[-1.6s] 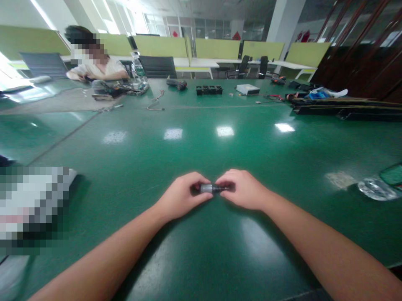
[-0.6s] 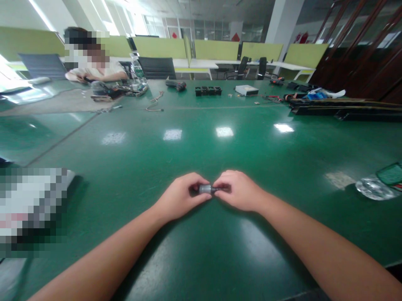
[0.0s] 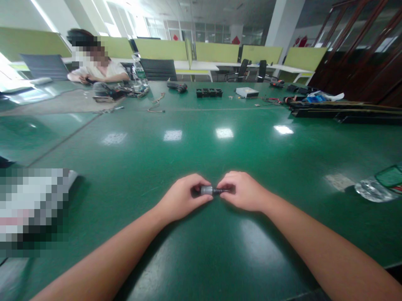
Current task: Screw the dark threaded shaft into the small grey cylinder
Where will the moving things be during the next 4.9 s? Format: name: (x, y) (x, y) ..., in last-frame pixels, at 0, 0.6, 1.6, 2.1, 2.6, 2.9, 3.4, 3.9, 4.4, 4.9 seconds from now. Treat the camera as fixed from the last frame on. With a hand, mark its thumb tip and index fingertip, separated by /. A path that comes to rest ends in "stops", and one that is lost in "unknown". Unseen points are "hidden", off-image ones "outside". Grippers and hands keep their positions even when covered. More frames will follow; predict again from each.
right hand: (223, 195)/(218, 193) (226, 194)/(221, 191) (232, 192)/(227, 191) (233, 192)/(229, 191) (237, 190)/(234, 189) (237, 191)/(233, 190) (224, 194)/(214, 179) (225, 193)/(216, 183) (219, 194)/(216, 190) (220, 194)/(216, 192)

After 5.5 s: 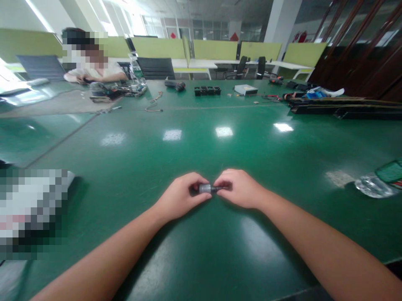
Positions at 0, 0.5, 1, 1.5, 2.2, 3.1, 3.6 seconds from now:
right hand: (219, 192)/(216, 191) (220, 192)/(217, 190) (223, 191)/(219, 190) (226, 191)/(222, 190) (229, 191)/(225, 190) (237, 186)/(232, 185) (234, 189)/(230, 188)

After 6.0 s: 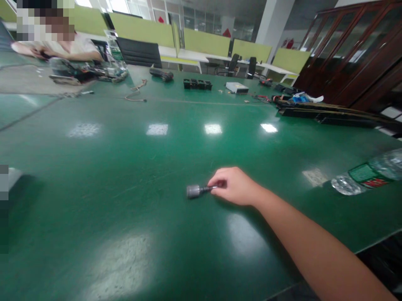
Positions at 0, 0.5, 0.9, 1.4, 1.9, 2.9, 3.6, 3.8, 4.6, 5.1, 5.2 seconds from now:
right hand: (213, 191)/(209, 189) (213, 191)/(209, 189) (213, 191)/(209, 189) (214, 192)/(209, 191) (208, 195)/(204, 192) (212, 193)/(209, 191) (214, 195)/(212, 193) (214, 193)/(213, 191) (227, 188)/(225, 186) (217, 193)/(211, 190) (217, 196)/(204, 187)

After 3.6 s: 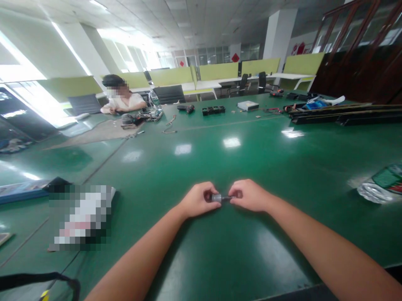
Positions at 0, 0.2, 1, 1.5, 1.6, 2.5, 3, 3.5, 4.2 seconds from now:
right hand: (233, 201)/(231, 199) (233, 199)/(231, 198) (243, 195)/(241, 193) (234, 199)/(230, 197) (234, 201)/(224, 194) (227, 200)/(224, 197) (228, 199)/(225, 198) (232, 198)/(228, 197) (236, 197)/(232, 197)

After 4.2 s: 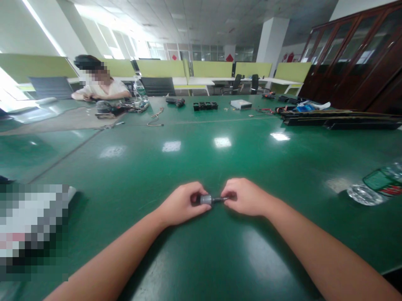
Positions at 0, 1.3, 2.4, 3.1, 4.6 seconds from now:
right hand: (227, 201)/(222, 201) (232, 200)/(228, 200) (218, 204)/(212, 201) (221, 202)/(216, 201) (235, 198)/(231, 198)

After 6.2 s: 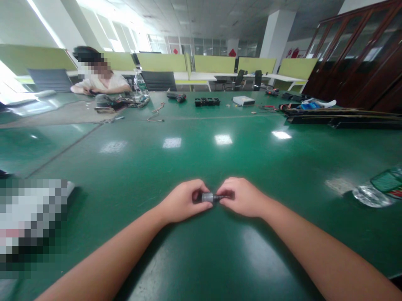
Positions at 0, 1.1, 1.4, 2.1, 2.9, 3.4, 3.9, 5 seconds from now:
right hand: (222, 201)/(217, 200) (229, 200)/(225, 199) (230, 200)/(226, 200) (233, 199)/(228, 199) (239, 196)/(233, 196) (226, 200)/(216, 192) (226, 200)/(219, 194) (221, 201)/(217, 199)

